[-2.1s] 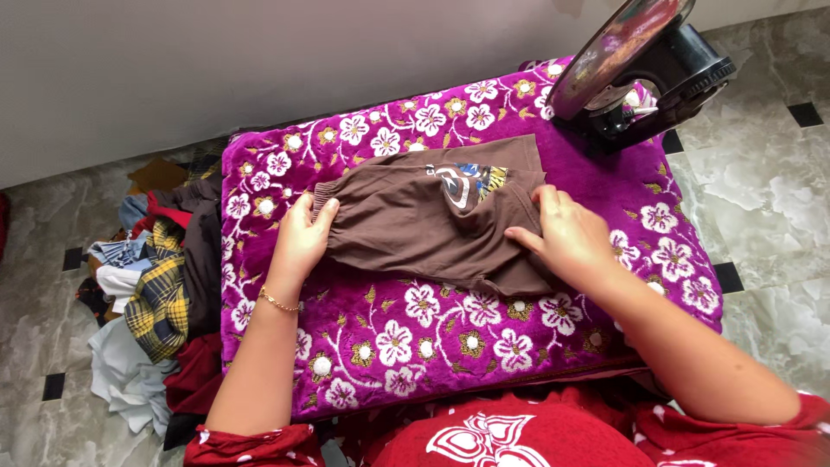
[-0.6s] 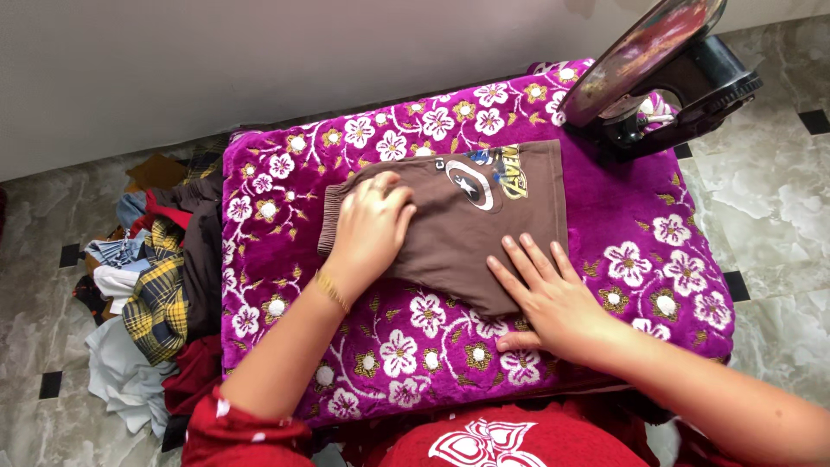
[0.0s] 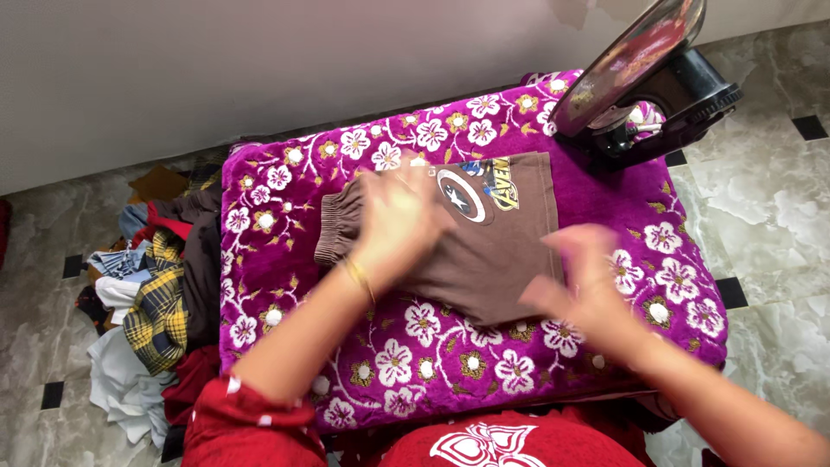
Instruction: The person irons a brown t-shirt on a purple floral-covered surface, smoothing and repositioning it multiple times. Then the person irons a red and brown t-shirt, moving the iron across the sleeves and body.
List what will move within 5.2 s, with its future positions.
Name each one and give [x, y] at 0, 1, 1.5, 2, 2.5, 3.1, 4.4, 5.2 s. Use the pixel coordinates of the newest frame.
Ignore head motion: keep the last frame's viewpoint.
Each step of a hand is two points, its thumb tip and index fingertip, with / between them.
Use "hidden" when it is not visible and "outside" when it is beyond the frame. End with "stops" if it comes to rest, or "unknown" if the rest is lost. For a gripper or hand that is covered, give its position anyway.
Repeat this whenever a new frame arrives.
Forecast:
brown printed shorts: [454, 239] [431, 245] [431, 245] [447, 241] [450, 231] [449, 238] [448, 240] [445, 246]
black electric iron: [645, 91] [478, 228] [504, 247] [456, 234] [517, 274] [445, 233] [509, 256] [469, 173]
left hand: [439, 224]/[412, 179] [509, 393]/[489, 319] [454, 323]/[438, 289] [344, 207]/[326, 221] [350, 215]/[324, 213] [339, 210]/[322, 206] [331, 213]/[320, 204] [334, 220]/[341, 208]
right hand: [530, 296]/[556, 239] [435, 228]/[480, 203] [459, 246]/[469, 196] [400, 216]/[406, 163] [493, 302]/[462, 237] [394, 258]/[411, 206] [474, 287]/[468, 225] [415, 183]/[439, 134]

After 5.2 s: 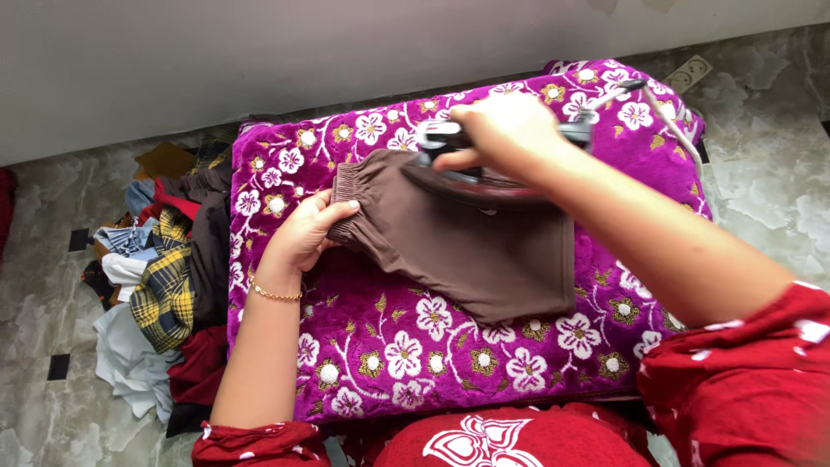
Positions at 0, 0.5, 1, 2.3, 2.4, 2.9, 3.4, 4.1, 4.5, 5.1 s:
brown printed shorts: [464, 236] [504, 231] [517, 222] stops
black electric iron: [495, 162] [692, 182] [694, 195] [483, 234] [475, 201] [474, 237] [460, 177] [468, 192] [470, 262] [612, 74]
left hand: [353, 204]/[360, 193] [470, 191]/[435, 162] [527, 229]/[513, 197] [380, 180]/[354, 150] [380, 180]/[354, 150] [380, 180]/[353, 150] [381, 177]/[355, 147] [383, 179]/[357, 149] [377, 178]/[353, 151] [440, 207]/[428, 201]
right hand: [439, 170]/[465, 122] [666, 148]/[699, 103] [716, 164]/[754, 98] [458, 173]/[480, 158] [451, 133]/[470, 130] [449, 190]/[475, 162] [424, 108]/[448, 106] [432, 128]/[456, 127] [440, 211]/[468, 172] [615, 44]/[639, 4]

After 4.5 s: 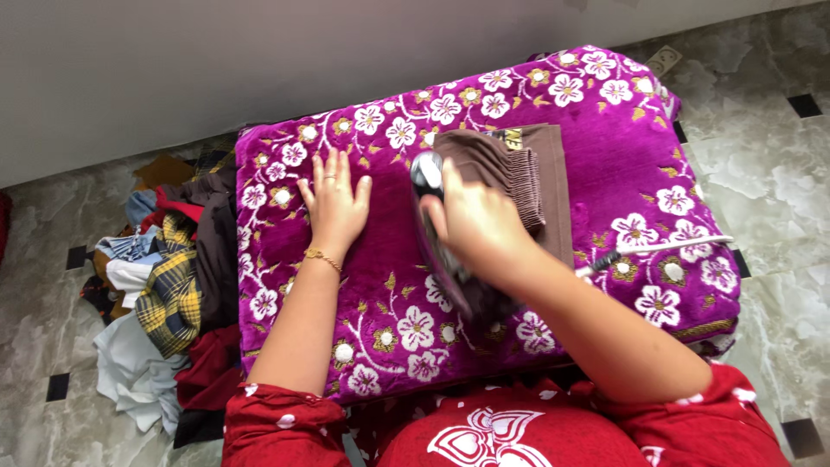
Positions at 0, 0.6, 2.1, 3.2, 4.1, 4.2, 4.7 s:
brown printed shorts: [506, 208] [506, 208] [611, 202] [747, 157] stops
black electric iron: [460, 246] [573, 56] [623, 52] stops
red and brown t-shirt: [213, 244] [213, 244] [213, 244] [213, 244] [213, 244] [213, 244] [247, 217]
left hand: [366, 177]/[341, 153] [429, 200]/[417, 195] [650, 183]/[619, 137] [488, 163]/[478, 145] [317, 180]/[299, 172] [285, 188]/[269, 183] [250, 205]/[236, 206]
right hand: [428, 201]/[453, 162] [579, 27]/outside [647, 181]/[606, 177] [656, 203]/[680, 172] [498, 225]/[497, 217] [484, 231]/[480, 223] [446, 250]/[441, 246]

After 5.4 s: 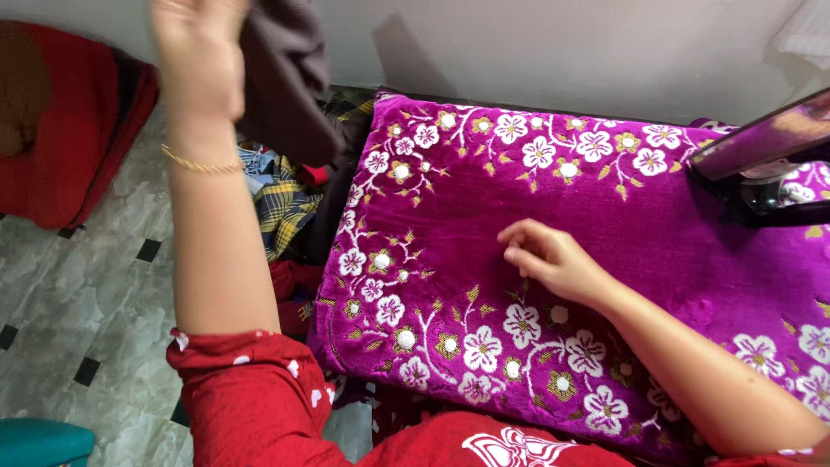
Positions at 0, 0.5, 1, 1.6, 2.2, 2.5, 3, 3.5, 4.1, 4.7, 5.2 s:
black electric iron: [770, 166] [770, 166] [770, 166] [770, 166] [770, 166] [770, 166] [770, 166] [770, 166] [807, 128] outside outside
red and brown t-shirt: [285, 78] [535, 246] [526, 235] [605, 292] [561, 244] [560, 254] [562, 293] [557, 285] [525, 288] [544, 289] [557, 293]
left hand: outside [480, 262]/[465, 231] [490, 183]/[510, 133] [366, 243]/[375, 242] [444, 186]/[414, 197] [456, 302]/[439, 282] [433, 297]/[424, 273] [517, 213]/[498, 163] [392, 159]/[371, 143] [704, 229]/[704, 216] [757, 170]/[758, 158]
right hand: [509, 254]/[501, 241] [585, 192]/[569, 165] [671, 335]/[707, 299] outside [681, 341]/[716, 318] [656, 362]/[686, 342] [714, 363]/[722, 328] [709, 264]/[732, 262] [772, 168]/[793, 152] outside outside

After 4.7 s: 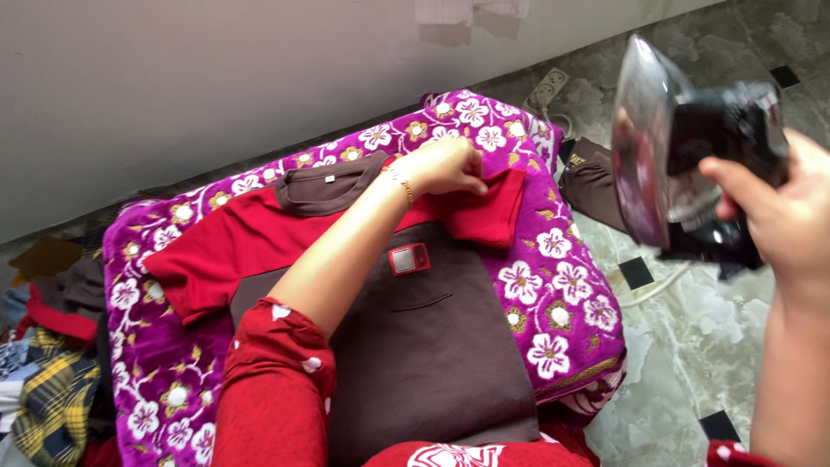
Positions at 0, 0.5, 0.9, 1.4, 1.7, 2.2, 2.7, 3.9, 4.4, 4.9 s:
black electric iron: [694, 162] [715, 191] [700, 196] [650, 200] [535, 181] [508, 228] [457, 156] [505, 244] [456, 162] [532, 243]
left hand: [476, 190]/[473, 178] [478, 129]/[473, 120] [533, 211]/[531, 198] [499, 193]/[495, 153] [376, 142]/[360, 140] [369, 149]/[375, 142] [324, 164]/[308, 153] [196, 285]/[176, 304] [213, 288]/[180, 296] [201, 297]/[136, 280]
right hand: [709, 165]/[725, 160] [733, 204]/[749, 204] [717, 205]/[730, 199] [661, 178]/[679, 181] [528, 138]/[545, 80] [481, 193]/[511, 150] [423, 93]/[460, 77] [492, 202]/[524, 163] [429, 104]/[469, 87] [509, 183]/[549, 155]

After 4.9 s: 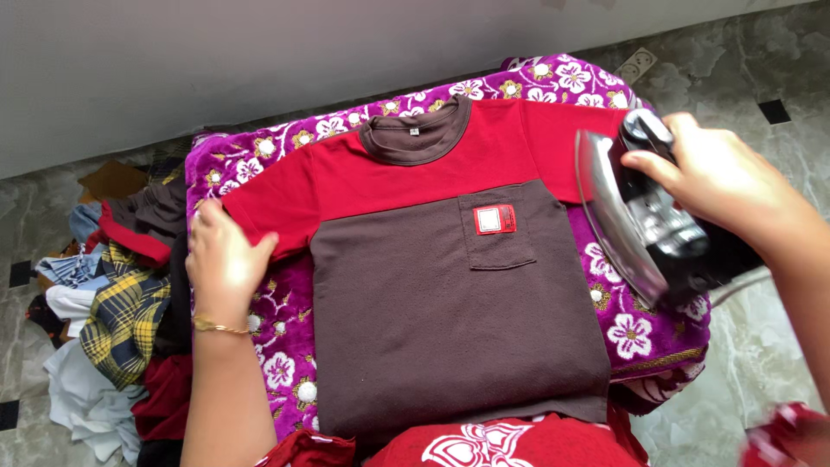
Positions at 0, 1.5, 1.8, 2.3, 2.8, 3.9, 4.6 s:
black electric iron: [655, 214] [518, 145] [540, 225] [502, 154] [533, 273] [428, 207] [473, 285]
left hand: [278, 235]/[221, 210] [407, 170]/[372, 133] [405, 169]/[369, 131] [402, 169]/[368, 134] [399, 171]/[365, 133] [243, 200]/[213, 214] [252, 193]/[236, 201]
right hand: [621, 155]/[664, 132] [492, 74]/[532, 67] [510, 174]/[546, 154] [475, 85]/[511, 75] [505, 226]/[537, 193] [383, 179]/[412, 152] [430, 261]/[451, 221]

